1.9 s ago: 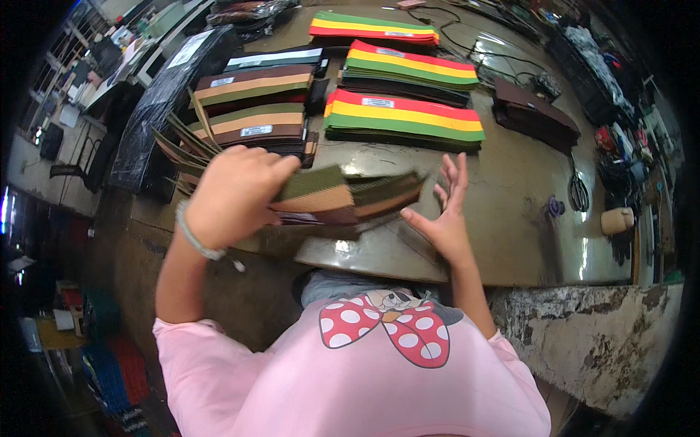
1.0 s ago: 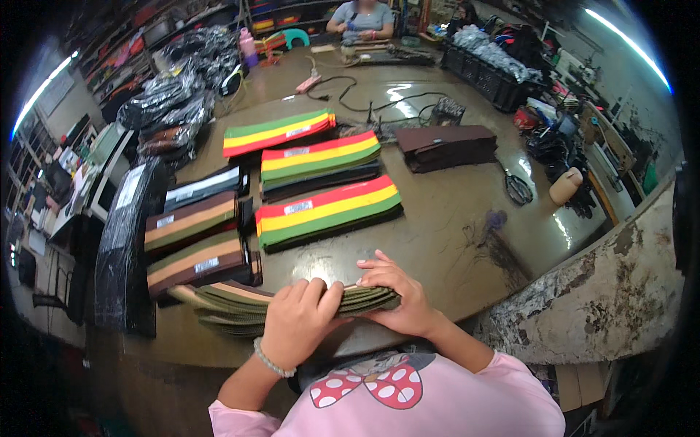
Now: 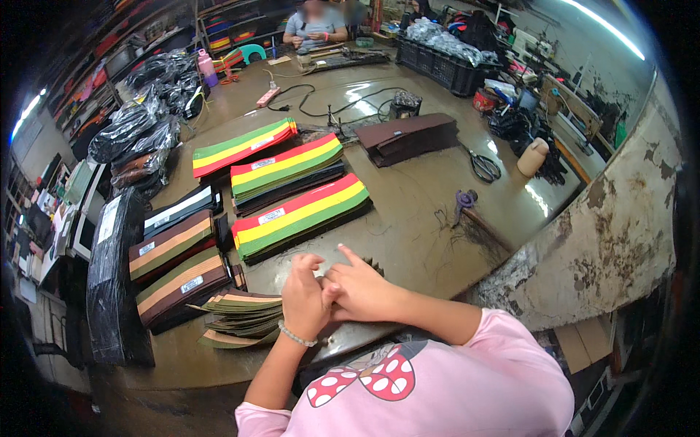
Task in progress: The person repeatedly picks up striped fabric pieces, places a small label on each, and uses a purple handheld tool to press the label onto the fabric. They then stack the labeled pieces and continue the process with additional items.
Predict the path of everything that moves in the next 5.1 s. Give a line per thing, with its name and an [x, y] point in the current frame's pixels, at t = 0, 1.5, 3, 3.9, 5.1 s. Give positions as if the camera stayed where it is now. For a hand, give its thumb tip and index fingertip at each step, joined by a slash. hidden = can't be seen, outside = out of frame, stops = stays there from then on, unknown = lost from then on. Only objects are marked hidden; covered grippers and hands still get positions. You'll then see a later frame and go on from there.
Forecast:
stack of green, tan and brown striped fabric strips: [279, 311] [313, 306] [303, 291] [324, 302] [305, 304]
left hand: [348, 290]/[320, 257] [269, 339]/[244, 316] [280, 320]/[264, 288] [293, 328]/[275, 293] [283, 325]/[216, 295]
right hand: [333, 316]/[326, 287] [381, 291]/[367, 243] [356, 277]/[328, 255] [368, 275]/[369, 268] [363, 290]/[365, 225]

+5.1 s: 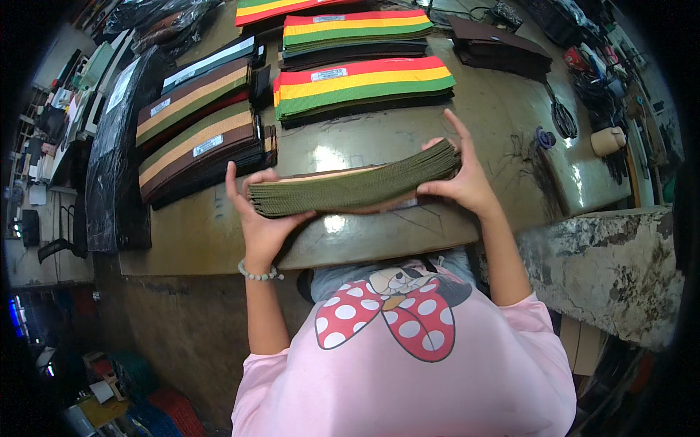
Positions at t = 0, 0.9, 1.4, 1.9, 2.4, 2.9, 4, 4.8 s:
stack of green, tan and brown striped fabric strips: [352, 189] [365, 155] [370, 160] [373, 172] [353, 16] [359, 22] stops
left hand: [312, 209]/[236, 161] [302, 186]/[256, 157] [310, 199]/[271, 167] [317, 196]/[283, 157] [284, 13]/[268, 25] [320, 78]/[306, 57] [364, 199]/[359, 174] [364, 202]/[361, 181]
right hand: [418, 190]/[443, 117] [433, 167]/[448, 134] [440, 177]/[470, 135] [434, 179]/[449, 136] [423, 3]/[421, 12] [447, 85]/[447, 73] [379, 157]/[385, 124] [511, 169]/[524, 158]

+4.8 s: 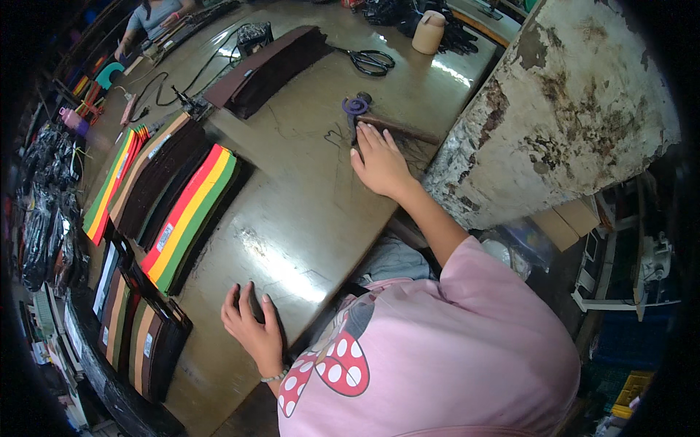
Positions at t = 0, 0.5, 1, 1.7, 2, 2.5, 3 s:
stack of dark brown fabric strips: [266, 69] [266, 69] [266, 69] [266, 69] [263, 67] [247, 58] [238, 136]
left hand: [264, 300]/[248, 287] [263, 301]/[250, 289] [267, 302]/[254, 289] [270, 304]/[258, 292] [269, 303]/[258, 292] [270, 302]/[260, 292] [244, 342]/[195, 327]
right hand: [357, 156]/[362, 133] [419, 161]/[433, 145] [291, 114]/[267, 89] [286, 86]/[239, 78] [283, 78]/[243, 74] [274, 60]/[248, 31] [284, 106]/[287, 83]

